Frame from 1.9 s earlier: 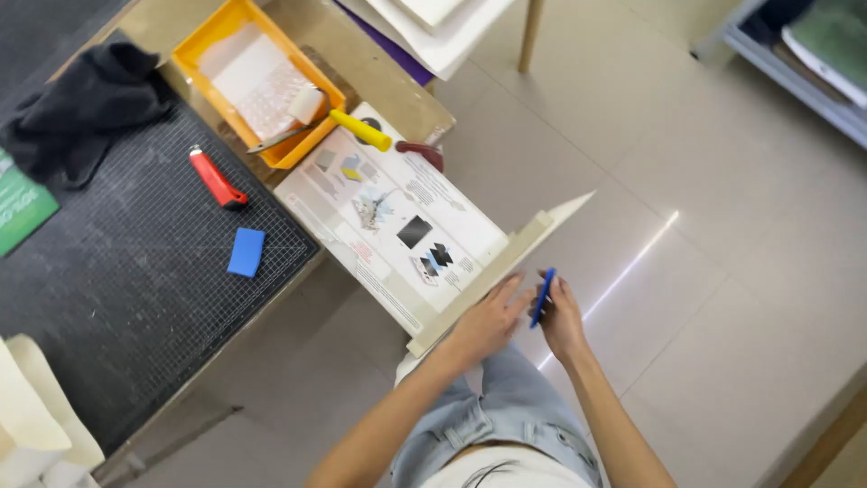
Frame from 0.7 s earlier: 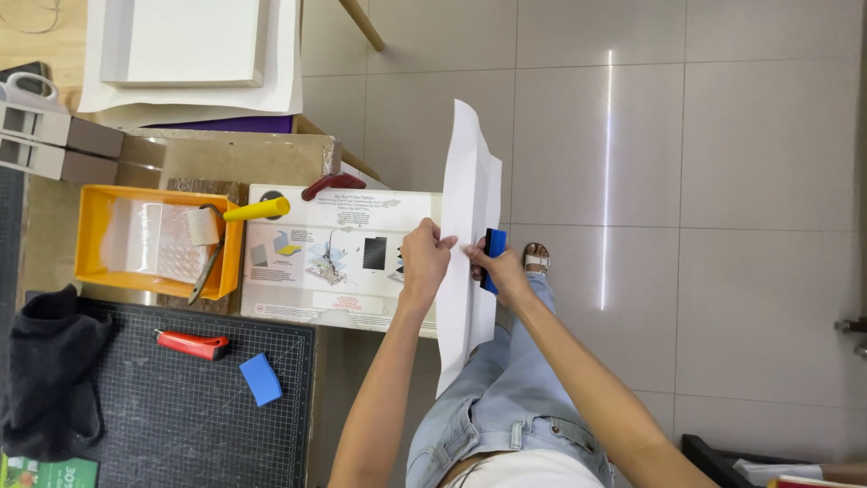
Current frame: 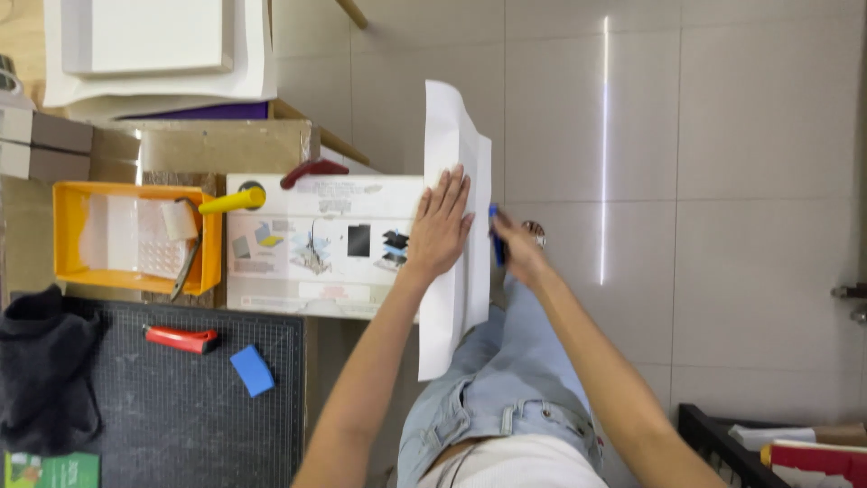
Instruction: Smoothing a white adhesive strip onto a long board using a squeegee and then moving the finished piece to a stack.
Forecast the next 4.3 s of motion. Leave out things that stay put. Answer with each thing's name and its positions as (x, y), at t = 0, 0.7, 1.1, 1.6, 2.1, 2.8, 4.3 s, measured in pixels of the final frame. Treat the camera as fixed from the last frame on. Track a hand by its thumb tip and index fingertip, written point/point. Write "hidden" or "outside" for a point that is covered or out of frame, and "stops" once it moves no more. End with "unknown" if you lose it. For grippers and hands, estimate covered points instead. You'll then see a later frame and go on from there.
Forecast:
blue squeegee with black felt edge: (497, 236) (450, 297) (446, 106) (452, 170) (438, 298) (435, 301) (435, 237)
left hand: (474, 216)/(470, 180) (432, 240)/(435, 204) (429, 239)/(431, 204) (420, 238)/(407, 207) (445, 337)/(425, 343) (455, 321)/(450, 323) (452, 335)/(445, 332)
right hand: (479, 216)/(483, 209) (461, 305)/(440, 297) (442, 116)/(442, 79) (447, 181)/(443, 154) (443, 306)/(427, 290) (445, 306)/(427, 297) (439, 241)/(427, 227)

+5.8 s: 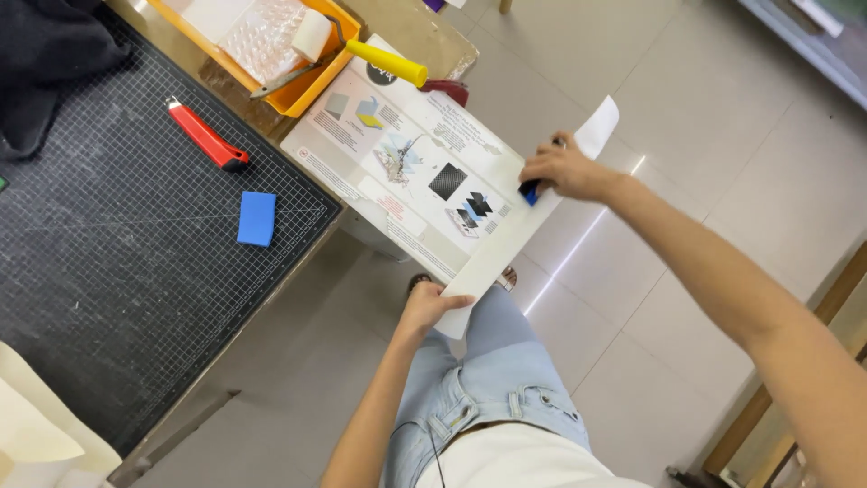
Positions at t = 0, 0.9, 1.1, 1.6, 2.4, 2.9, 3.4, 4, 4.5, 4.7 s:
blue squeegee with black felt edge: (532, 188) (567, 172) (462, 279) (519, 233) (486, 250) (480, 266) (579, 184) (484, 255) (478, 275) (472, 295)
right hand: (533, 192)/(517, 181) (565, 182)/(579, 151) (462, 290)/(455, 267) (521, 239)/(518, 219) (492, 257)/(482, 238) (486, 267)/(494, 242) (574, 191)/(580, 167) (488, 268)/(480, 251) (484, 285)/(475, 274) (473, 300)/(463, 285)

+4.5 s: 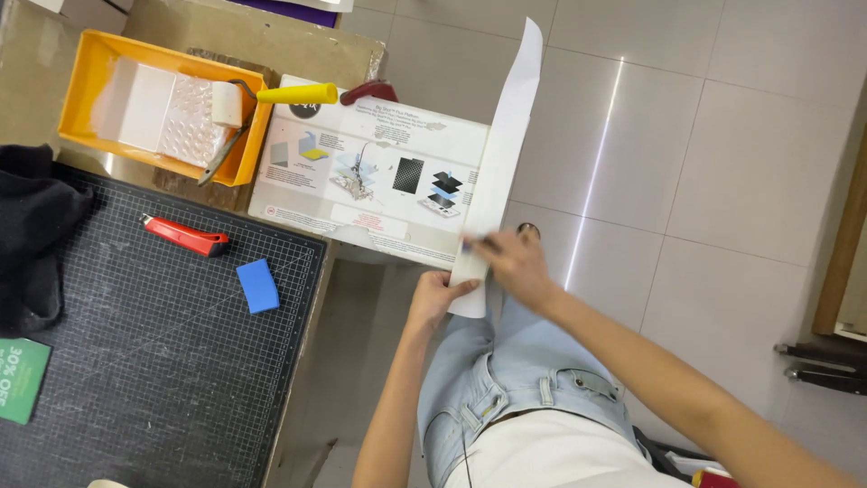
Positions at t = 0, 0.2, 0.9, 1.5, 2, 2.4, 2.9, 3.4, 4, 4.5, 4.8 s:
blue squeegee with black felt edge: (474, 244) (476, 265) (496, 235) (476, 264) (456, 267) (456, 261) (492, 162) (527, 121) (522, 257) (544, 106) (539, 97)
board box wrapped in white paper: (497, 176) (495, 176) (497, 169) (491, 169) (497, 166) (499, 166) (494, 173) (492, 181) (490, 227) stops
left hand: (481, 285)/(470, 289) (482, 284)/(472, 285) (480, 281)/(470, 283) (471, 281)/(468, 281) (459, 276)/(462, 276) (459, 278)/(454, 281) (472, 273)/(458, 285) (459, 272)/(442, 286) (519, 169)/(526, 135) (524, 166)/(507, 126) (526, 167)/(509, 127)
right hand: (484, 251)/(471, 244) (480, 269)/(464, 259) (497, 243)/(488, 225) (477, 261)/(465, 262) (456, 266)/(448, 271) (456, 262)/(438, 273) (496, 172)/(490, 161) (546, 86)/(550, 73) (494, 235)/(497, 225) (516, 130)/(520, 121) (517, 118)/(522, 112)

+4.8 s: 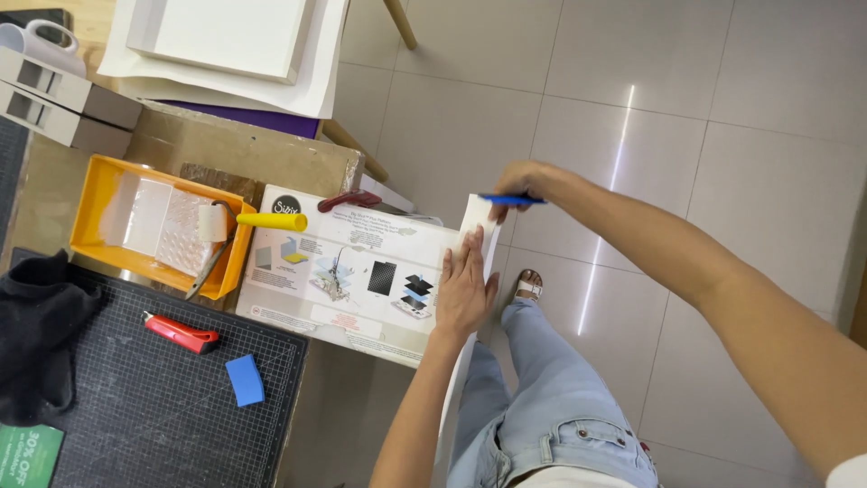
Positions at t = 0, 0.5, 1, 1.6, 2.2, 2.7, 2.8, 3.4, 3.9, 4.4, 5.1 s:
blue squeegee with black felt edge: (511, 199) (538, 233) (483, 266) (474, 306) (477, 292) (482, 331) (472, 321) (486, 236) (480, 219) (481, 264) (448, 283)
board box wrapped in white paper: (465, 325) (456, 333) (454, 339) (456, 340) (457, 336) (459, 352) (462, 348) (454, 341) (458, 341) stops
left hand: (497, 275)/(479, 236) (470, 241)/(474, 214) (463, 236)/(474, 209) (458, 237)/(474, 207) (461, 244)/(476, 207) (403, 289)/(402, 272) (462, 325)/(468, 310) (470, 242)/(491, 217) (471, 226)/(484, 196) (469, 280)/(483, 245) (450, 297)/(440, 267)
right hand: (490, 220)/(496, 212) (536, 237)/(538, 235) (482, 274)/(475, 274) (473, 314)/(467, 317) (477, 298)/(469, 302) (487, 345)/(476, 333) (477, 338)/(468, 317) (459, 326)/(477, 302) stops

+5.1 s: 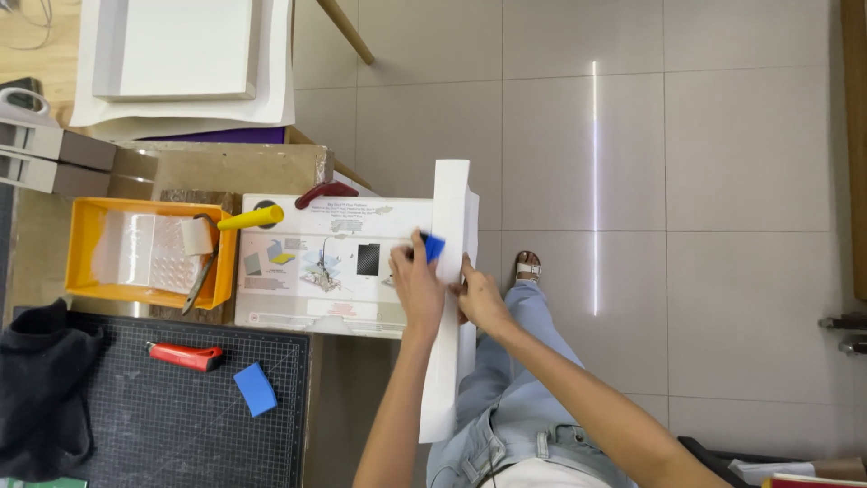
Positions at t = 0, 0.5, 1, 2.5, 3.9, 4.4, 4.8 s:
blue squeegee with black felt edge: (428, 248) (428, 206) (418, 302) (455, 256) (438, 328) (434, 311) (435, 229)
board box wrapped in white paper: (451, 298) (452, 246) (454, 246) (451, 239) (446, 244) (445, 238) (443, 247)
left hand: (434, 262)/(417, 234) (439, 222)/(414, 191) (430, 312)/(398, 287) (460, 346)/(404, 317) (452, 345)/(390, 332) (453, 343)/(375, 341) (454, 344)/(378, 340)
right hand: (451, 284)/(464, 260) (452, 228)/(464, 208) (461, 237)/(467, 219) (451, 270)/(444, 259) (447, 328)/(421, 321) (432, 317)/(416, 327) (443, 227)/(428, 223)

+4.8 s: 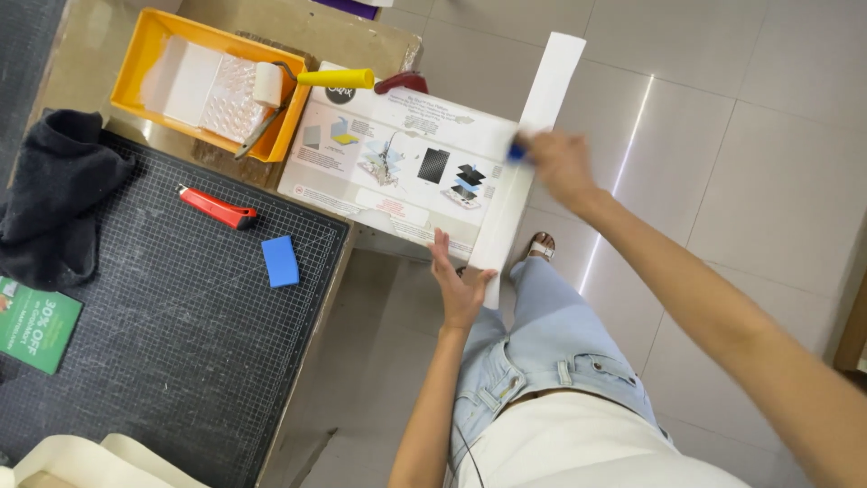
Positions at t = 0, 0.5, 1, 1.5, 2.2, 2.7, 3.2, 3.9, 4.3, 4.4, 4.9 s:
blue squeegee with black felt edge: (520, 149) (479, 262) (591, 95) (521, 265) (521, 265) (554, 294) (575, 281) (560, 248) (567, 228) (569, 219) (576, 197)
board box wrapped in white paper: (522, 169) (525, 165) (523, 173) (536, 174) hidden hidden (497, 170) (518, 180) (520, 179) (522, 172) (524, 173)
left hand: (500, 270)/(428, 242) (494, 268)/(430, 239) (494, 265)/(442, 228) (542, 191)/(557, 156) unknown
right hand: (533, 147)/(515, 141) (484, 272)/(472, 254) (589, 88)/(627, 63) (562, 249)/(562, 246) (544, 324)/(548, 324) (516, 322)/(518, 319) (523, 306)/(515, 312) (511, 256)/(519, 252) (510, 257)/(521, 252) (512, 256)/(523, 251) (520, 237)/(533, 231)

